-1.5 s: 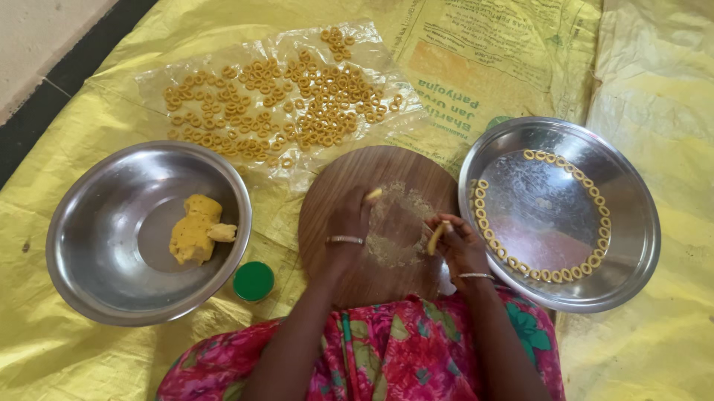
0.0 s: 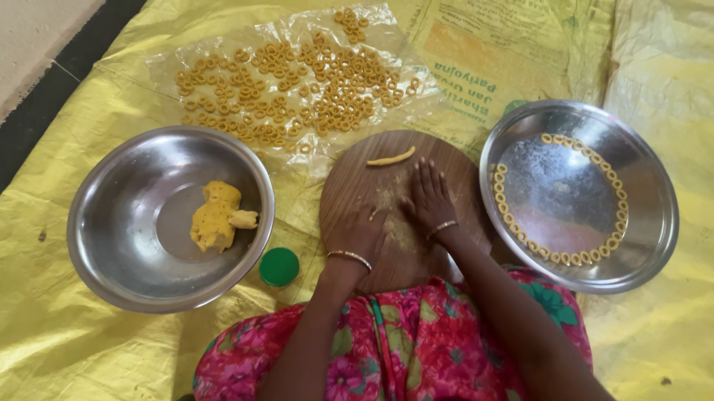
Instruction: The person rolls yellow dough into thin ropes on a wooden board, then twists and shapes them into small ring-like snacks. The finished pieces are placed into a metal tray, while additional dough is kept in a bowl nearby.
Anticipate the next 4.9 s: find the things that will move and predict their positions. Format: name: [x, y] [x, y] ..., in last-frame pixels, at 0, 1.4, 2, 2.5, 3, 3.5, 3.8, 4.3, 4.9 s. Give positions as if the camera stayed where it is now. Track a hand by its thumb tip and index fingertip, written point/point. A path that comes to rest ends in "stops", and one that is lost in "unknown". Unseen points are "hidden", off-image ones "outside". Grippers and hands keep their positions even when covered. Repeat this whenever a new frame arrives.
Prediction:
yellow dough rope: hidden [425, 206] hidden hidden [424, 216] [410, 211] [431, 207] [420, 214] [415, 232]
left hand: [384, 236]/[383, 215] [379, 237]/[378, 228] stops
right hand: [403, 198]/[418, 165] [429, 209]/[425, 200] [407, 187]/[431, 159] [406, 229]/[420, 194] [404, 242]/[414, 214] [417, 222]/[410, 211] [436, 204]/[439, 199] [408, 221]/[431, 191] [400, 256]/[418, 220]

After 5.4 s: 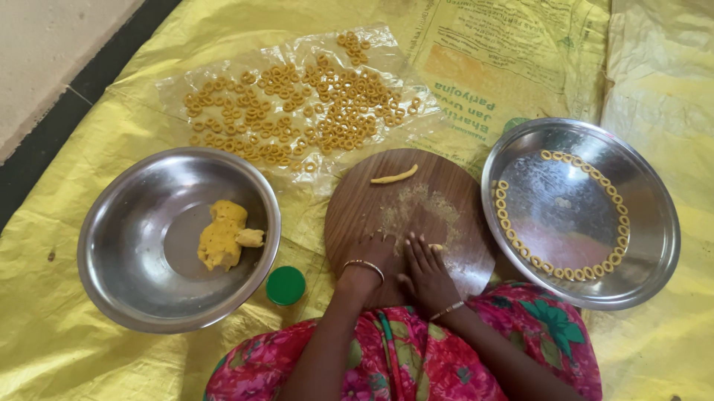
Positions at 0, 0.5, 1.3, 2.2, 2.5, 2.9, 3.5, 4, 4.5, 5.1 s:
short yellow dough rope: [395, 177] [395, 177] [395, 177] [395, 210] [419, 146] [410, 166] [402, 162] stops
yellow dough rope: [431, 246] [432, 243] [425, 241] [432, 245] [435, 247] [435, 247] [435, 247] [435, 247] [435, 247] [417, 242]
left hand: [383, 255]/[389, 243] [392, 254]/[388, 244] [389, 258]/[390, 247] [370, 237]/[365, 223] [364, 237]/[362, 230] stops
right hand: [402, 270]/[409, 239] [437, 243]/[439, 234] [411, 267]/[421, 236] [414, 230]/[405, 213] [420, 164]/[416, 150] [419, 167]/[420, 161] [411, 164]/[411, 159] [411, 163]/[407, 156] [440, 209]/[435, 188] [418, 259]/[419, 234]

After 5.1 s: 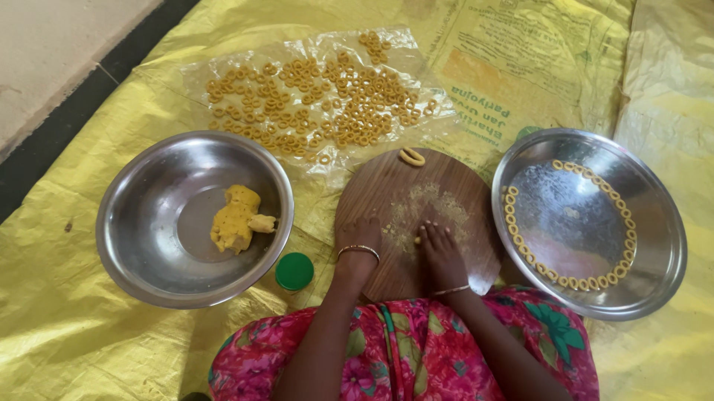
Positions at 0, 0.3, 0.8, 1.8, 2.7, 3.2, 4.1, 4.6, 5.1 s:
yellow dough rope: [422, 239] hidden hidden hidden hidden [416, 238] [414, 213] [422, 228] [427, 234]
left hand: [372, 235]/[371, 226] [374, 235]/[373, 228] [380, 238]/[375, 233] [375, 240]/[374, 233] [374, 237]/[374, 228] [370, 240]/[369, 227] [368, 249]/[365, 224] [363, 246]/[352, 219] [361, 243]/[351, 217]
right hand: [422, 257]/[425, 231] [395, 235]/[408, 202] [410, 289]/[422, 249] [397, 257]/[414, 219] [386, 237]/[399, 201] [394, 277]/[403, 241] [403, 221]/[416, 188] [417, 255]/[433, 215] [426, 265]/[440, 225]

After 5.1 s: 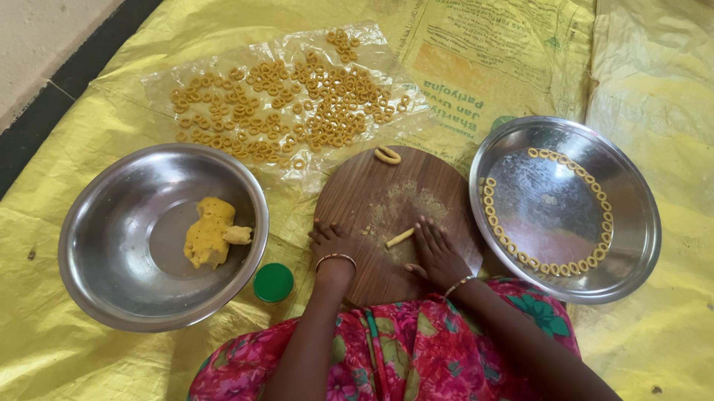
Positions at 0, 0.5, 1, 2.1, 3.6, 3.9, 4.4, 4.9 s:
yellow dough rope: [406, 234] [399, 211] [397, 214] [402, 236] [397, 227] [399, 219] [405, 230] [403, 209]
right hand: [407, 265]/[418, 224] [370, 224]/[389, 187] [362, 231]/[383, 190] [366, 287]/[373, 243] [376, 259]/[384, 219] [381, 240]/[390, 203] [397, 258]/[408, 220] [399, 220]/[412, 186]

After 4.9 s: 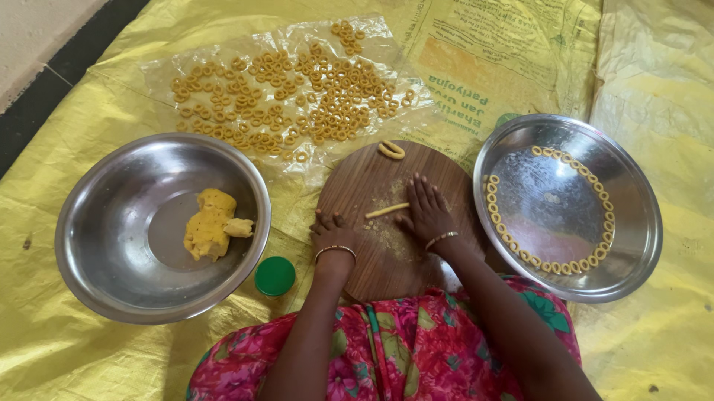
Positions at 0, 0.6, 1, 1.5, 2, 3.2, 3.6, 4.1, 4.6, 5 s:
yellow dough rope: [403, 206] [404, 220] [406, 216] [405, 209] [408, 202] [410, 203] [413, 221] [409, 212] [404, 203] [403, 215]
right hand: [399, 217]/[413, 183] [403, 252]/[409, 217] [402, 244]/[414, 208] [404, 232]/[414, 198] [408, 218]/[420, 185] [388, 225]/[399, 190] [396, 260]/[405, 223] [374, 245]/[386, 208] [361, 227]/[373, 192] [358, 250]/[370, 214]

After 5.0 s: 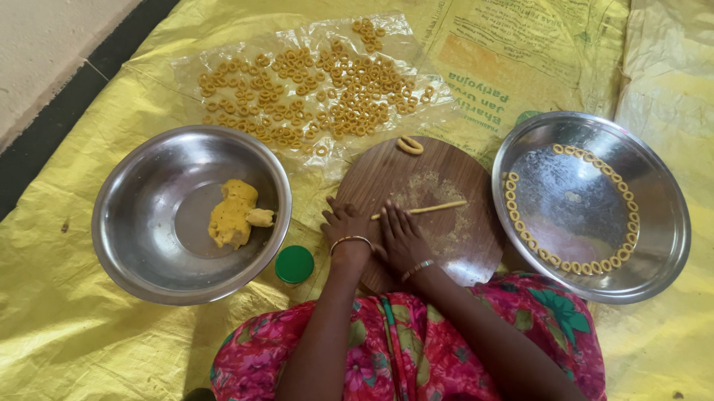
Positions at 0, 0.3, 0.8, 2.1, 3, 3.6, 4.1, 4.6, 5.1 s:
left hand: [370, 244]/[345, 204] [356, 227]/[336, 195] [361, 225]/[343, 196] [358, 219]/[346, 196] [353, 222]/[343, 194] [354, 229]/[343, 196] [351, 228]/[344, 198] [351, 227]/[343, 202] [361, 223]/[342, 203]
right hand: [374, 243]/[386, 209] [368, 226]/[378, 193] [366, 220]/[376, 189] [362, 236]/[358, 206] [365, 253]/[374, 220] [369, 256]/[376, 223] [371, 255]/[380, 222] [372, 247]/[385, 212] [375, 236]/[390, 202]

